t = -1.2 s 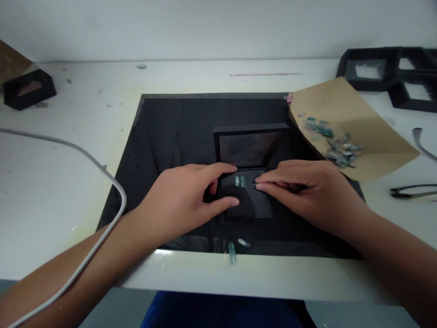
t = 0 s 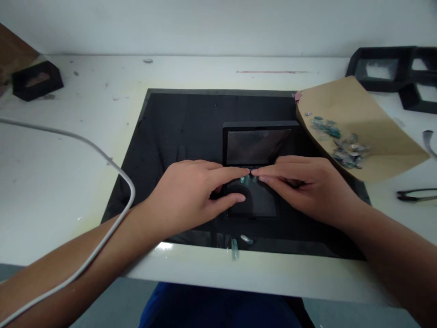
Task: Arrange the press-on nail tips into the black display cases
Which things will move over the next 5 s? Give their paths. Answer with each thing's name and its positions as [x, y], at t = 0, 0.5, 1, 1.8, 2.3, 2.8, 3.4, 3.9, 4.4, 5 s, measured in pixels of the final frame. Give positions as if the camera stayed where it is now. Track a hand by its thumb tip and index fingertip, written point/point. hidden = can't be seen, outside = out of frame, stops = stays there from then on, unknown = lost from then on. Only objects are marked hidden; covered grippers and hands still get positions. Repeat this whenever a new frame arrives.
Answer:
glossy green nail tip: [247, 180] [248, 182] [248, 182] [250, 182] [233, 176] [250, 185] [262, 213] [269, 219] [270, 228] [276, 221]
left hand: [239, 195]/[247, 171] [235, 187]/[240, 178] [240, 197]/[243, 171] [244, 183]/[241, 182] [227, 166]/[222, 177] [249, 187]/[245, 191] [255, 217]/[255, 211] [254, 231]/[251, 223] [269, 235]/[267, 234] [271, 229]/[272, 230]
right hand: [265, 176]/[250, 175] [262, 178]/[252, 172] [260, 181]/[251, 175] [264, 177]/[254, 167] [261, 174]/[279, 179] [258, 194]/[249, 173] [266, 199]/[261, 199] [268, 209]/[262, 214] [270, 215]/[257, 228] [275, 214]/[270, 230]

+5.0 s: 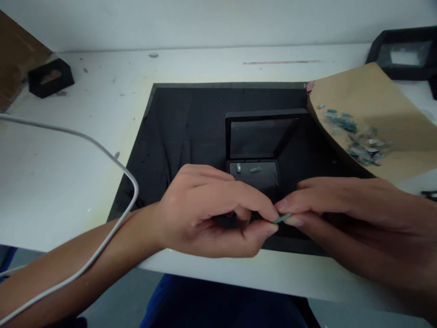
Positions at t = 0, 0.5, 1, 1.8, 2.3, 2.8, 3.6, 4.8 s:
glossy green nail tip: [283, 218] [276, 179] [267, 178] [261, 175] [258, 175] [261, 171] [254, 170] [248, 176]
left hand: [278, 225]/[278, 227] [274, 223]/[262, 212] [252, 218]/[251, 211] [250, 220]/[249, 211] [249, 221]/[250, 211] [247, 218]/[248, 212] [246, 216]/[250, 213] [249, 206]/[246, 212]
right hand: [282, 210]/[277, 227] [280, 178]/[283, 186] [271, 174]/[280, 182] [271, 184]/[262, 179] [283, 174]/[263, 175] [272, 176]/[266, 183] [267, 194]/[256, 169] [358, 122]/[359, 122]

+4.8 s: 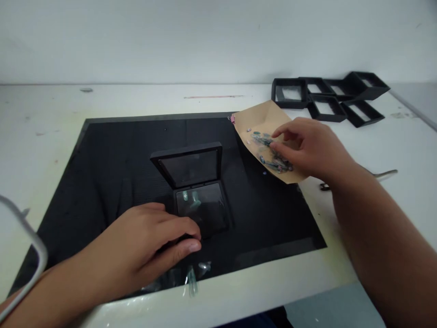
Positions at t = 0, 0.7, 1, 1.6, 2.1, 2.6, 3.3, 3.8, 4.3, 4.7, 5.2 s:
green nail tip with pink decoration: hidden hidden hidden hidden hidden [271, 153] [282, 143] [267, 157] [257, 170] [215, 194] [211, 195]
dark decorated nail tip: [271, 143] [291, 135] [315, 124] [339, 133] [274, 150] hidden hidden hidden hidden hidden hidden
left hand: [196, 238]/[199, 243] [184, 266]/[204, 244] [188, 263]/[201, 247] [190, 256]/[202, 248] [192, 251]/[201, 245] [194, 253]/[199, 246] [201, 252]/[200, 243] [201, 260]/[198, 244] [200, 260]/[199, 244] [197, 251]/[199, 242] [191, 228]/[193, 201]
right hand: [273, 142]/[275, 141] [289, 132]/[290, 130] [313, 121]/[304, 126] [347, 123]/[339, 141] [275, 154]/[278, 156] [273, 154]/[273, 154] [280, 145]/[282, 140] [273, 160]/[272, 144] [259, 168]/[262, 159] [223, 194]/[229, 201] [222, 199]/[216, 198]

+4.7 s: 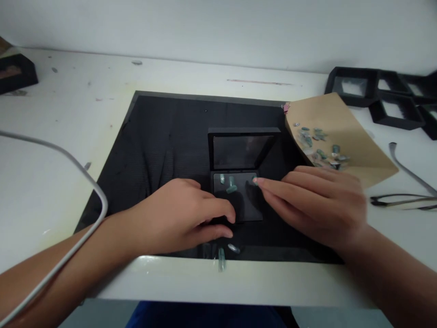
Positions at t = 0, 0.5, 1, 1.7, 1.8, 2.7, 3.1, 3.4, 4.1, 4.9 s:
glossy green nail tip: [231, 189] [231, 189] [240, 190] [237, 179] stops
green nail tip with pink decoration: [253, 181] [246, 182] [245, 183] [247, 187] [247, 184] [241, 179] stops
grey-green decorated nail tip: hidden hidden hidden hidden hidden hidden hidden hidden [316, 160] [417, 119]
left hand: [227, 231]/[230, 223] [227, 209]/[228, 184] [230, 216]/[240, 195] [230, 215]/[239, 170] [229, 213]/[232, 163] [228, 195]/[227, 178] [216, 192]/[226, 199] [217, 188]/[221, 192] [222, 186]/[216, 191] [227, 200]/[223, 202]
right hand: [263, 182]/[267, 191] [258, 188]/[250, 186] [254, 186]/[243, 180] [250, 189]/[245, 181] [250, 186]/[245, 178] [273, 189]/[269, 188] [348, 139]/[353, 135] [323, 155]/[324, 149] [324, 163]/[318, 161] [393, 124]/[408, 127]

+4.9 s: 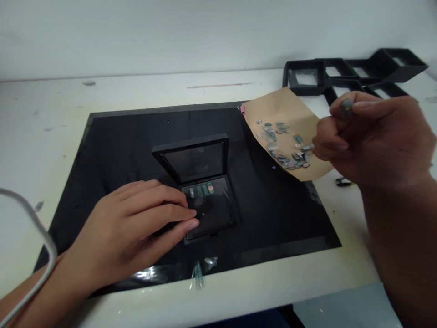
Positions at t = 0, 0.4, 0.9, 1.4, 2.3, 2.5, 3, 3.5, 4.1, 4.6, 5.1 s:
grey-green decorated nail tip: [347, 108] [339, 123] [298, 141] hidden hidden hidden hidden hidden hidden hidden hidden
left hand: [192, 217]/[190, 218] [188, 215]/[187, 217] [180, 214]/[169, 226] [185, 215]/[178, 226] [187, 217]/[183, 224] [187, 218]/[185, 223] [190, 221]/[190, 224] [192, 233]/[188, 232] [189, 229]/[185, 232] [168, 225]/[172, 233] [176, 219]/[174, 229]
right hand: [330, 115]/[343, 115] [326, 118]/[359, 137] [301, 142]/[327, 153] [284, 140]/[281, 133] [284, 144]/[278, 134] [283, 145]/[279, 140] [284, 141]/[290, 146] [297, 154]/[295, 149] [309, 136]/[313, 100] [431, 163]/[400, 79] [304, 136]/[304, 120]

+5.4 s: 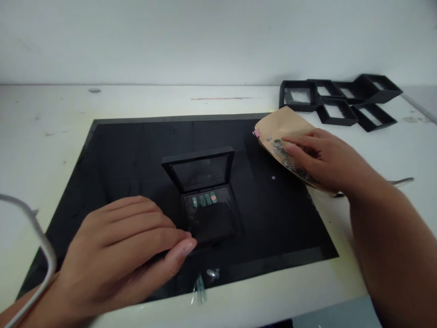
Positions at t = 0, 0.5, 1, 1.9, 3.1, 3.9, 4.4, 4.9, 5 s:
brown paper tray of nail tips: [295, 149] [295, 149] [295, 149] [295, 149] [306, 149] [275, 195] [289, 223] [291, 218] [291, 218]
left hand: [187, 228]/[182, 241] [186, 229]/[187, 235] [189, 230]/[188, 236] [186, 229]/[188, 233] [171, 222]/[183, 230] unknown
right hand: [286, 145]/[281, 139] [280, 151]/[277, 150] [293, 156]/[290, 155] [283, 149]/[287, 147] [323, 133]/[336, 141] [301, 166]/[298, 168] [298, 179]/[297, 181] [297, 204]/[294, 196] [291, 204]/[284, 197]

